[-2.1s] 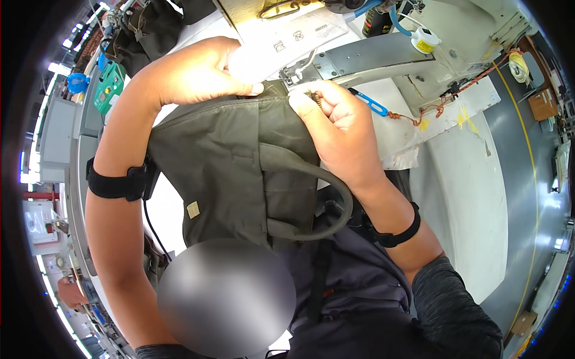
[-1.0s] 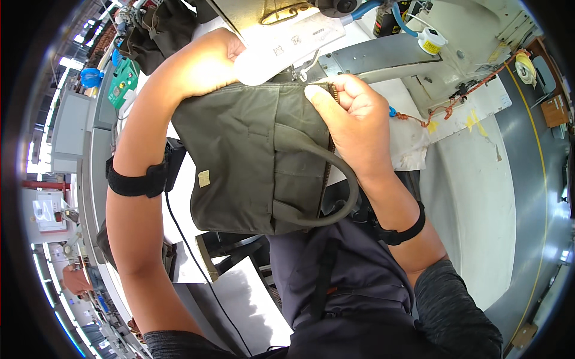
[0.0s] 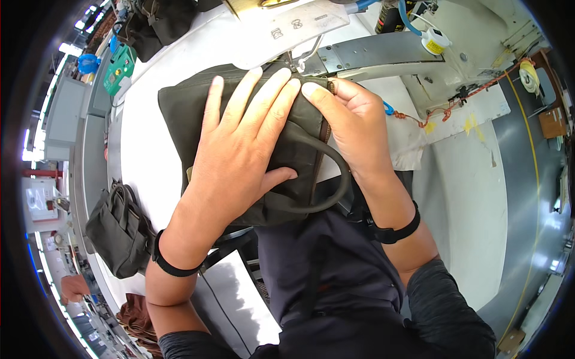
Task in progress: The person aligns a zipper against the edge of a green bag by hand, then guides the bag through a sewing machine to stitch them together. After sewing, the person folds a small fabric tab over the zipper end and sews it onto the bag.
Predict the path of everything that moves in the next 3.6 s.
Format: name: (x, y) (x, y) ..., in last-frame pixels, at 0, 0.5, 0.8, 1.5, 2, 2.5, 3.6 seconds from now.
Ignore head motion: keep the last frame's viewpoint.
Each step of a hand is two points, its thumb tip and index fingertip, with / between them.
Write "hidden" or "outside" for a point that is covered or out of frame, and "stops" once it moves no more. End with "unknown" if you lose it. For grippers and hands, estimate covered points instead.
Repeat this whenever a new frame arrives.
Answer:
olive green zippered bag with handles: (252, 145) (261, 147) (264, 149) (265, 159) (266, 150) (268, 159) (266, 154)
left hand: (285, 167)/(292, 86) (281, 167)/(288, 82) (278, 174)/(285, 87) (279, 144)/(280, 81) (279, 139)/(292, 89) (288, 135)/(297, 79) (254, 81)/(252, 77)
right hand: (308, 89)/(303, 96) (308, 86)/(300, 95) (307, 95)/(293, 100) (308, 96)/(311, 109) (309, 91)/(314, 113) (313, 90)/(336, 119) (296, 80)/(328, 112)

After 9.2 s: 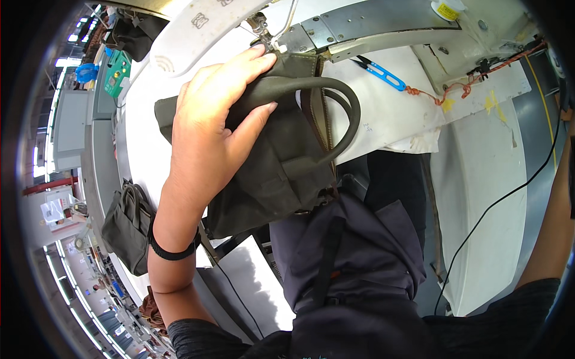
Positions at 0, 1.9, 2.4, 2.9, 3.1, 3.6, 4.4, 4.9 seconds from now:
left hand: (257, 107)/(269, 61) (268, 108)/(258, 67) (279, 119)/(270, 63) (268, 93)/(266, 65) (265, 89)/(265, 64) (269, 89)/(267, 68) (263, 80)/(260, 65) (262, 78)/(260, 62)

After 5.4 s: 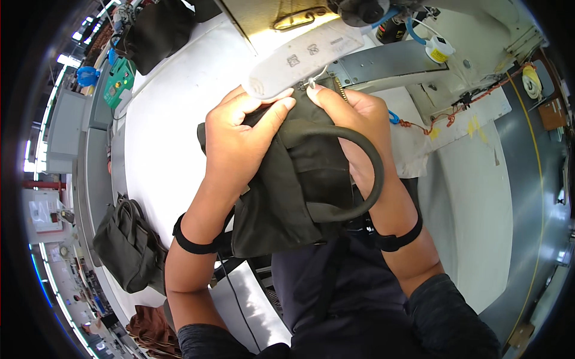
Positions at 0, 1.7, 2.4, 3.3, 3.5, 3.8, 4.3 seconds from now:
olive green zippered bag with handles: (283, 166) (293, 166) (253, 130) (238, 125) (246, 125) (238, 121) (237, 118)
left hand: (286, 105)/(284, 91) (260, 123)/(247, 93) (222, 88)/(209, 50) (286, 137)/(262, 89) (321, 168)/(305, 128) (321, 139)/(290, 116) (341, 122)/(311, 119)
right hand: (313, 92)/(312, 112) (313, 93)/(310, 112) (298, 121)/(301, 142) (311, 102)/(315, 110) (337, 74)/(340, 71) (312, 53)/(321, 59) (297, 54)/(309, 58)

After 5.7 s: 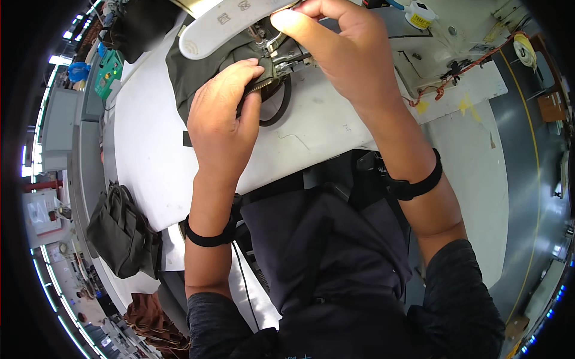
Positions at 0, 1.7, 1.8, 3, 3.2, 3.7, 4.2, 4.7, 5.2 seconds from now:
metal swing-away sewing guide: (280, 38) (300, 23) stops
left hand: (254, 90)/(261, 69) (263, 92)/(266, 68) (265, 93)/(267, 70) (269, 97)/(268, 77) (268, 93)/(267, 74) (269, 85)/(268, 70) (271, 84)/(267, 77) stops
right hand: (284, 24)/(295, 30) (306, 50)/(319, 49) (311, 54)/(319, 52) (328, 122)/(332, 126) (318, 119)/(325, 114) (293, 87)/(291, 89) (295, 80)/(284, 73) (291, 81)/(279, 78) (287, 81)/(281, 85)

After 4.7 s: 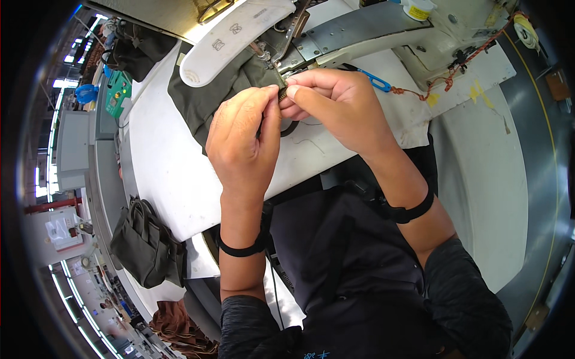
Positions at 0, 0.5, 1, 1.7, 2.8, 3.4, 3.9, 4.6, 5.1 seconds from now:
olive green zippered bag with handles: (225, 99) (226, 98) (226, 96) (224, 97) (215, 93) (210, 95) (205, 93) (210, 97) (208, 102)
left hand: (274, 99)/(273, 88) (273, 97)/(272, 88) (276, 102)/(278, 90) (281, 106)/(280, 91) (270, 113)/(277, 91) (264, 103)/(272, 85) (263, 97)/(270, 81) (264, 94)/(267, 79) (258, 91)/(263, 78)
right hand: (293, 90)/(282, 87) (290, 90)/(285, 94) (288, 92)/(283, 98) (293, 81)/(286, 99) (293, 87)/(287, 97) (288, 80)/(285, 96) (288, 79)/(281, 92) (285, 81)/(274, 91) (289, 86)/(272, 94)

